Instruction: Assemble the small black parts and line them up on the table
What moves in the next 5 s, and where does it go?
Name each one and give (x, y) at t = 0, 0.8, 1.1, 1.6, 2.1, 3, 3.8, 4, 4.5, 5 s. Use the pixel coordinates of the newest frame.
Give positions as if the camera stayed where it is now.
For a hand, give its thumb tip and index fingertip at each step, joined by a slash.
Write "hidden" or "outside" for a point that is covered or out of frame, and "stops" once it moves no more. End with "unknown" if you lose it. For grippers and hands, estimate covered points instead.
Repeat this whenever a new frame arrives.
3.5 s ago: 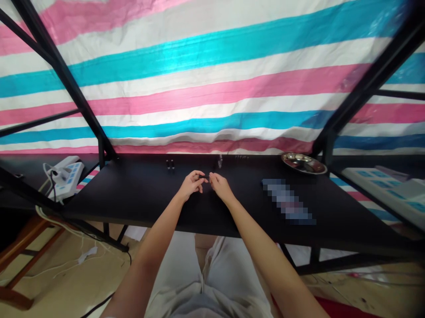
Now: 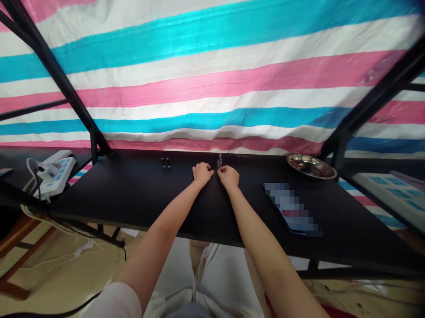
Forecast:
black pen-like barrel: (168, 162) (168, 162) (168, 162) (174, 172) (176, 168) (189, 173) (184, 169) (184, 169) (210, 169) (210, 171)
small clear cap: (169, 166) (169, 166) (173, 169) (179, 174) (182, 169) (195, 175) (218, 172) stops
left hand: (213, 170)/(211, 170) (186, 172)/(181, 161) (174, 168)/(161, 158) (176, 166)/(165, 158) (176, 163)/(178, 163) (191, 168)/(192, 168) (189, 168)/(187, 169) (190, 169)/(188, 169) (213, 172)/(210, 169) (214, 174)/(211, 174)
right hand: (219, 170)/(219, 171) (220, 172)/(222, 171) (221, 171)/(221, 170) (220, 171)/(220, 170) (221, 168)/(221, 167) (199, 177)/(197, 177) (218, 173)/(218, 175) stops

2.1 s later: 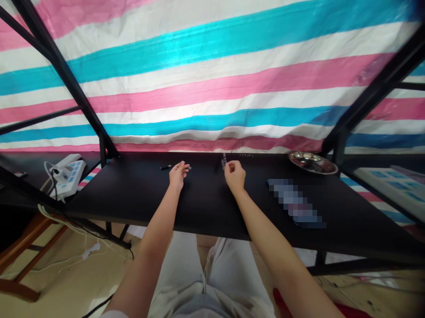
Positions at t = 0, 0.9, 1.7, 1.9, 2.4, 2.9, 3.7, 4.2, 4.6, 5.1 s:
black pen-like barrel: (184, 167) (197, 170) (191, 167) (192, 168) (216, 167) (215, 169) hidden hidden hidden hidden
black pen-like barrel: (164, 168) (164, 168) (164, 168) (164, 168) (164, 168) (164, 168) (165, 168) (168, 169) (198, 167) (201, 171)
small clear cap: (189, 168) (203, 172) (224, 169) stops
small clear cap: (169, 166) (169, 166) (169, 166) (169, 166) (169, 166) (169, 166) (170, 166) (173, 166) (204, 167) (207, 172)
left hand: (184, 162)/(185, 162) (198, 166)/(200, 166) (196, 166)/(194, 167) (197, 167)/(195, 167) (219, 170)/(216, 167) (220, 172)/(217, 171) (164, 170)/(163, 166) (166, 170)/(168, 168) (193, 171)/(197, 168) (199, 176)/(203, 172)
right hand: (227, 165)/(226, 165) (206, 174)/(204, 174) (223, 171)/(224, 172) (223, 171)/(224, 173) (223, 171)/(224, 172) (224, 171)/(224, 172) (214, 174)/(220, 181) (210, 177)/(217, 184) (209, 171)/(210, 177) (208, 169)/(211, 180)

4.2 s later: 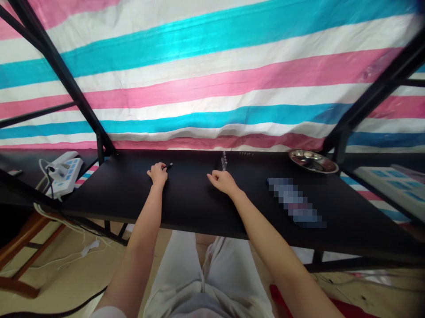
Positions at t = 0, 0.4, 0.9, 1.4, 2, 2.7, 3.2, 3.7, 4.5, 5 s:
black pen-like barrel: (167, 167) (197, 165) (200, 170) (202, 171) (201, 171) (198, 172) (193, 172) (194, 172) (208, 170) (214, 170)
small clear cap: (171, 164) (203, 165) (206, 171) (208, 171) (207, 172) (204, 172) (201, 172) (202, 174) (224, 170) (224, 172)
left hand: (164, 168)/(166, 167) (192, 170)/(196, 167) (198, 174)/(202, 171) (198, 173)/(201, 171) (197, 172)/(199, 171) (194, 168)/(194, 178) (189, 165)/(189, 178) (199, 174)/(198, 172) (212, 174)/(209, 174) (217, 174)/(213, 174)
right hand: (209, 175)/(216, 182) (209, 169)/(209, 176) (207, 168)/(210, 179) (207, 167)/(211, 179) (207, 167)/(210, 179) (205, 169)/(209, 180) (203, 175)/(201, 171) (203, 177)/(201, 176) (223, 172)/(224, 174) (223, 175)/(226, 174)

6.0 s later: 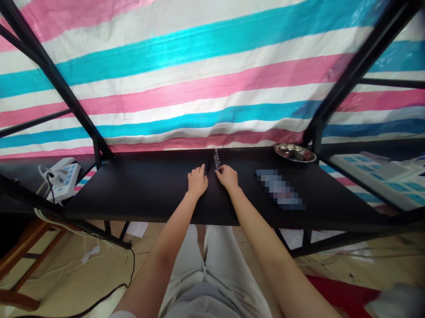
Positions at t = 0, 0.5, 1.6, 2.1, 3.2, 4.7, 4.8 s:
black pen-like barrel: hidden hidden (197, 169) (200, 171) (199, 173) (162, 162) (164, 163)
small clear cap: (217, 169) hidden (206, 169) (206, 172) (204, 173) hidden hidden
left hand: (206, 176)/(204, 165) (209, 173)/(210, 163) (196, 169)/(196, 167) (201, 173)/(202, 161) (200, 172)/(200, 170) (167, 163)/(158, 157) (170, 161)/(160, 153)

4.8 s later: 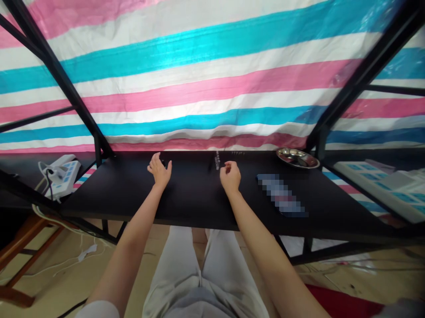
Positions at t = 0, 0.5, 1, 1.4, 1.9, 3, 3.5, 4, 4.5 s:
black pen-like barrel: hidden hidden (199, 170) (196, 171) (195, 171) (200, 171) (200, 175) (200, 175) (182, 167)
small clear cap: hidden (217, 168) (218, 168) (218, 167) (217, 168) (206, 174) (203, 176) (202, 176) hidden
left hand: (170, 162)/(161, 153) (210, 174)/(214, 163) (198, 171)/(199, 170) (194, 173)/(195, 171) (193, 172)/(193, 171) (197, 173)/(200, 169) (198, 174)/(200, 173) (198, 174)/(200, 173) (163, 167)/(166, 166)
right hand: (224, 169)/(223, 164) (220, 172)/(222, 167) (218, 171)/(219, 169) (217, 169)/(218, 169) (217, 170)/(217, 172) (206, 175)/(207, 176) (204, 176)/(204, 176) (200, 177)/(201, 177) (181, 172)/(183, 173)

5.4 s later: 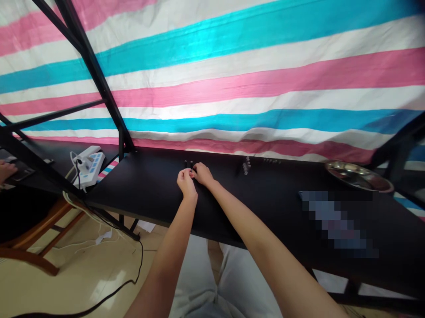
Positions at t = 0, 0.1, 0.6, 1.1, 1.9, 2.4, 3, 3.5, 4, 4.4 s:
black pen-like barrel: hidden hidden hidden (243, 169) (229, 172) (232, 176) (230, 175) (229, 176) (227, 177) (213, 155)
small clear cap: hidden hidden (251, 168) (250, 171) (235, 172) (234, 178) (232, 177) (231, 177) (231, 178) (214, 163)
left hand: (187, 170)/(190, 170) (188, 170)/(191, 170) (239, 179)/(244, 165) (241, 172)/(244, 169) (226, 173)/(226, 171) (232, 179)/(236, 169) (231, 178)/(232, 174) (231, 178)/(231, 176) (230, 178)/(230, 177) (212, 158)/(212, 156)
right hand: (193, 171)/(193, 170) (196, 172)/(196, 171) (251, 173)/(250, 174) (249, 174)/(250, 173) (236, 179)/(234, 179) (234, 181)/(234, 181) (232, 180)/(233, 181) (232, 180)/(231, 181) (230, 182)/(231, 182) (231, 179)/(228, 178)

